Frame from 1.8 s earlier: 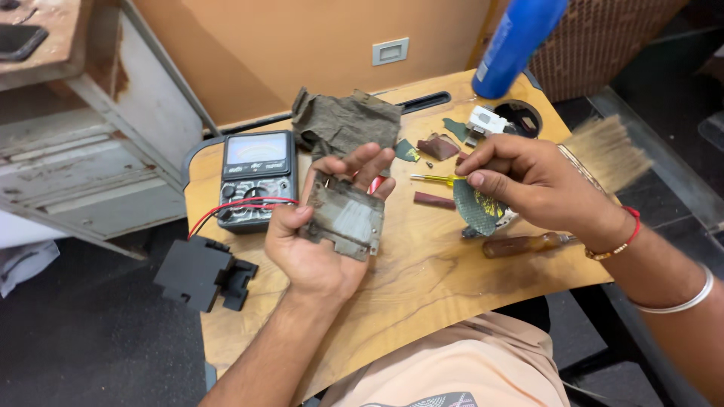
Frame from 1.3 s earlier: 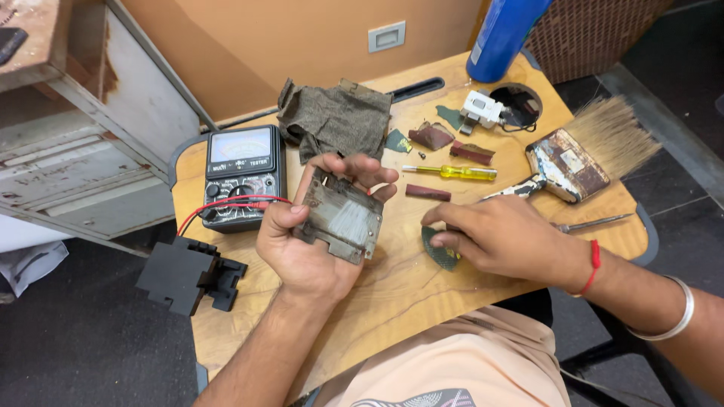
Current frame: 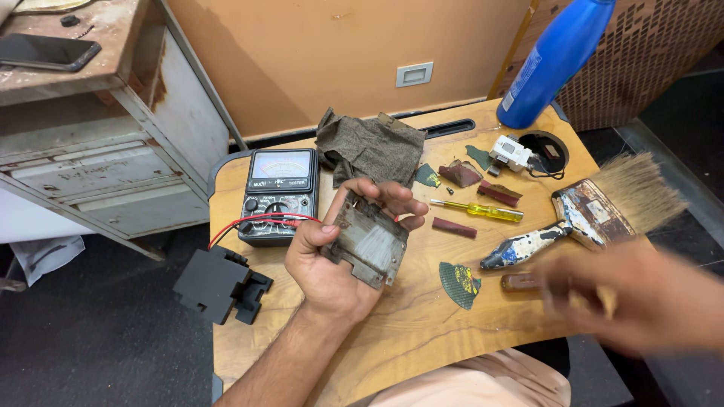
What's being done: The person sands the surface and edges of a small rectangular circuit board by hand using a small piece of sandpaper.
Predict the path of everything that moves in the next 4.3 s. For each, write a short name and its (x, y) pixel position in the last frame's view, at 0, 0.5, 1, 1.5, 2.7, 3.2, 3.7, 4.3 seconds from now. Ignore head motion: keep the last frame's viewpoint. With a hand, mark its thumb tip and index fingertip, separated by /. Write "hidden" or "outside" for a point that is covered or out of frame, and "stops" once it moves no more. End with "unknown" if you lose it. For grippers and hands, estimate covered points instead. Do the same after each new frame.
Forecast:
small rectangular grey circuit board: (366, 240) (358, 236) (354, 236) (349, 234) (333, 245) (330, 242) (323, 244) (325, 248)
green fan-shaped sandpaper piece: (459, 284) (459, 284) (450, 280) (454, 272) (379, 251) (356, 284) (364, 249) (363, 236)
left hand: (326, 233)/(369, 195) (318, 227)/(362, 192) (312, 221)/(356, 189) (299, 229)/(343, 173) (289, 242)/(330, 198) (287, 239)/(323, 194) (283, 241)/(317, 198) (289, 255)/(330, 195)
right hand: (555, 308)/(535, 288) (478, 194)/(449, 172) (464, 292)/(463, 260) (460, 275)/(462, 247) (399, 220)/(407, 221) (383, 240)/(393, 242) (386, 225)/(394, 224) (386, 208)/(395, 215)

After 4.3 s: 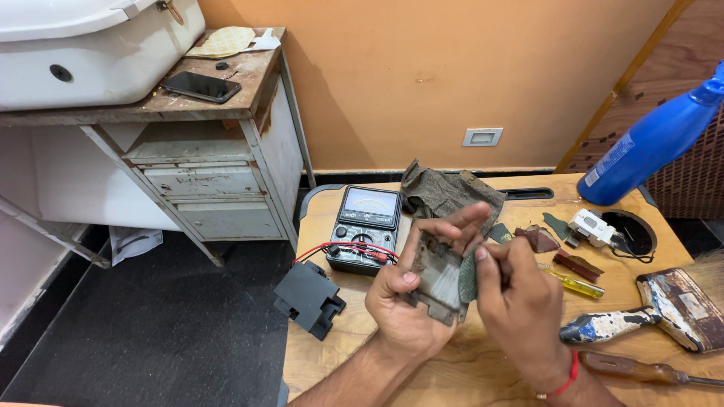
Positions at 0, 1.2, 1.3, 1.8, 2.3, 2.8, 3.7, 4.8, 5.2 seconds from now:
green fan-shaped sandpaper piece: (468, 277) (440, 306) (456, 282) (442, 308) (455, 290) (455, 285) (446, 301) (458, 286) (449, 315)
left hand: (410, 279)/(450, 236) (413, 285)/(454, 232) (413, 291)/(453, 238) (411, 287)/(455, 237) (416, 286)/(459, 237) (416, 285)/(456, 236) (417, 284)/(458, 234) (424, 285)/(464, 211) (430, 282)/(464, 225)
right hand: (481, 257)/(488, 264) (459, 274)/(469, 281) (468, 251)/(479, 259) (460, 274)/(470, 281) (470, 255)/(482, 265) (469, 255)/(478, 264) (466, 264)/(475, 275) (478, 260)/(488, 270) (468, 279)/(477, 284)

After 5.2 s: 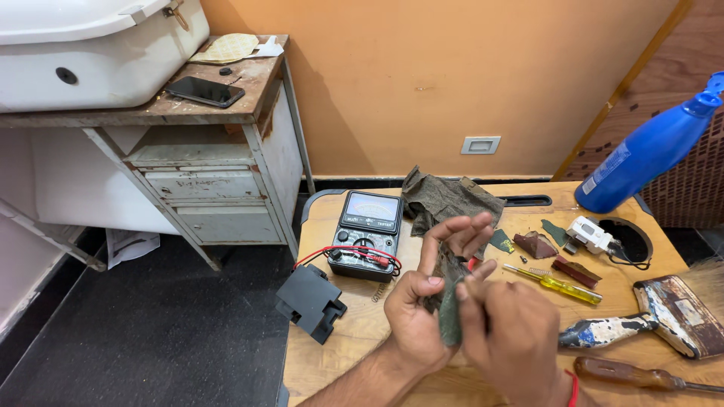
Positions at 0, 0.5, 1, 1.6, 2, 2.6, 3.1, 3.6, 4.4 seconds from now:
small rectangular grey circuit board: (447, 280) (449, 291) (454, 282) (454, 284) (450, 280) (450, 285) (451, 296) (450, 290) (445, 297)
green fan-shaped sandpaper piece: (450, 314) (460, 297) (454, 323) (449, 321) (446, 320) (452, 320) (468, 292) (456, 321) (461, 306)
left hand: (430, 284)/(463, 229) (433, 283)/(458, 246) (439, 299)/(461, 251) (443, 312)/(463, 252) (434, 301)/(457, 247) (436, 302)/(460, 254) (438, 307)/(465, 255) (413, 263)/(478, 244) (403, 269)/(476, 241)
right hand: (466, 281)/(475, 286) (469, 270)/(481, 277) (468, 289)/(479, 296) (466, 281)/(475, 289) (465, 285)/(478, 295) (465, 286)/(476, 295) (476, 266)/(488, 278) (474, 287)/(485, 297) (477, 273)/(487, 284)

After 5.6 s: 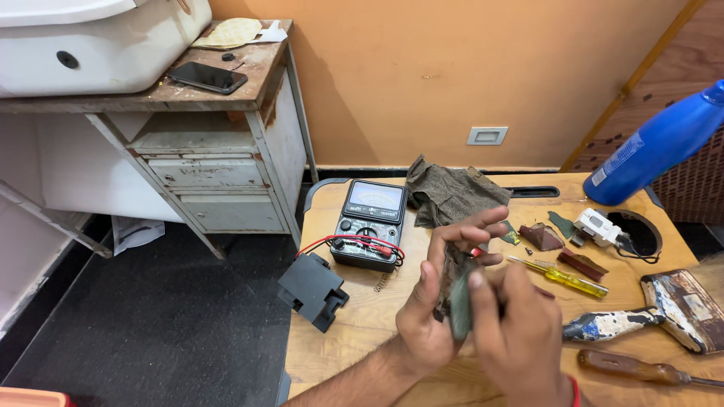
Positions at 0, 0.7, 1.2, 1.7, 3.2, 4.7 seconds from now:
small rectangular grey circuit board: (451, 284) (450, 280) (449, 284) (454, 289) (456, 296) (464, 312)
green fan-shaped sandpaper piece: (459, 305) (457, 302) (458, 297) (472, 293) (467, 302) (471, 300)
left hand: (418, 261)/(484, 239) (417, 259)/(484, 226) (412, 254)/(483, 235) (411, 241)/(471, 250) (437, 229)/(518, 239) (440, 232)/(516, 252)
right hand: (473, 279)/(484, 288) (470, 275)/(481, 286) (475, 268)/(484, 274) (483, 271)/(496, 278) (481, 268)/(495, 274) (482, 268)/(500, 280)

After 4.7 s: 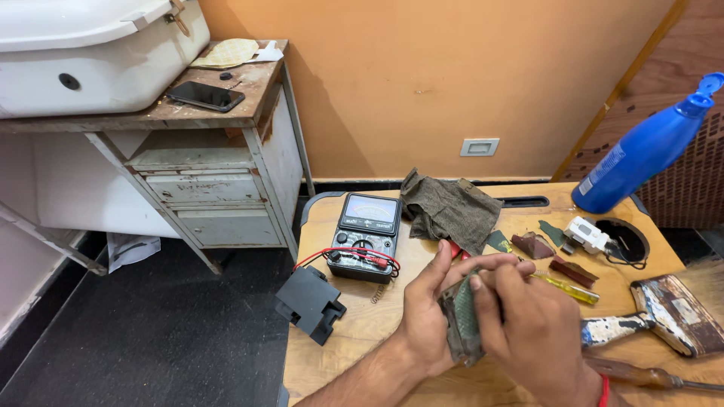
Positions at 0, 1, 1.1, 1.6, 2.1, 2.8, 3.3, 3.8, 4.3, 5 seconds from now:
small rectangular grey circuit board: (460, 321) (459, 327) (466, 329) (457, 327) (466, 327) (464, 334) (475, 339) (476, 342) (470, 341) (475, 335)
green fan-shaped sandpaper piece: (467, 309) (457, 315) (471, 296) (456, 312) (468, 288) (458, 307) (472, 291) (468, 300) (466, 312) (482, 293)
left hand: (436, 242)/(509, 261) (420, 241)/(495, 275) (416, 242)/(476, 272) (421, 243)/(467, 282) (419, 240)/(464, 286) (426, 237)/(466, 281) (435, 252)/(494, 282) (440, 255)/(493, 286) (442, 243)/(478, 289) (438, 245)/(471, 294)
right hand: (477, 278)/(495, 289) (474, 285)/(487, 293) (481, 270)/(494, 279) (470, 282)/(488, 296) (477, 268)/(496, 283) (470, 278)/(489, 293) (481, 271)/(498, 283) (479, 279)/(493, 287) (479, 283)/(496, 292) (492, 274)/(506, 284)

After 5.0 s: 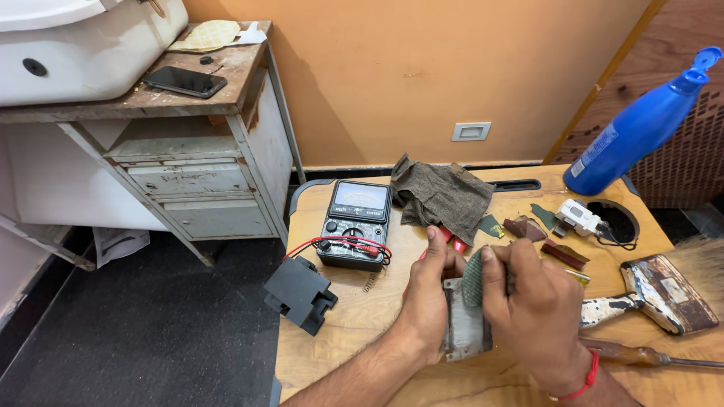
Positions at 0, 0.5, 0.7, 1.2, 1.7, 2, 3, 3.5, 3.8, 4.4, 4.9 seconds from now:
small rectangular grey circuit board: (466, 320) (456, 316) (461, 318) (461, 317) (461, 318) (459, 316) (458, 318) (457, 320) (459, 316) (457, 310) (449, 306)
green fan-shaped sandpaper piece: (473, 278) (457, 302) (462, 295) (467, 287) (460, 298) (461, 290) (455, 293) (452, 292) (459, 282) (470, 267) (448, 293)
left hand: (428, 230)/(462, 279) (424, 228)/(463, 273) (427, 226)/(464, 275) (424, 228)/(460, 277) (430, 228)/(461, 276) (426, 227)/(458, 274) (426, 230)/(463, 276) (426, 219)/(467, 271) (422, 226)/(472, 265) (411, 224)/(449, 274) (412, 224)/(447, 272)
right hand: (483, 259)/(498, 268) (472, 274)/(484, 282) (475, 273)/(489, 284) (479, 263)/(493, 273) (475, 271)/(488, 281) (475, 267)/(487, 275) (470, 265)/(484, 274) (467, 267)/(479, 274) (469, 263)/(481, 271) (482, 246)/(496, 261) (464, 268)/(477, 277)

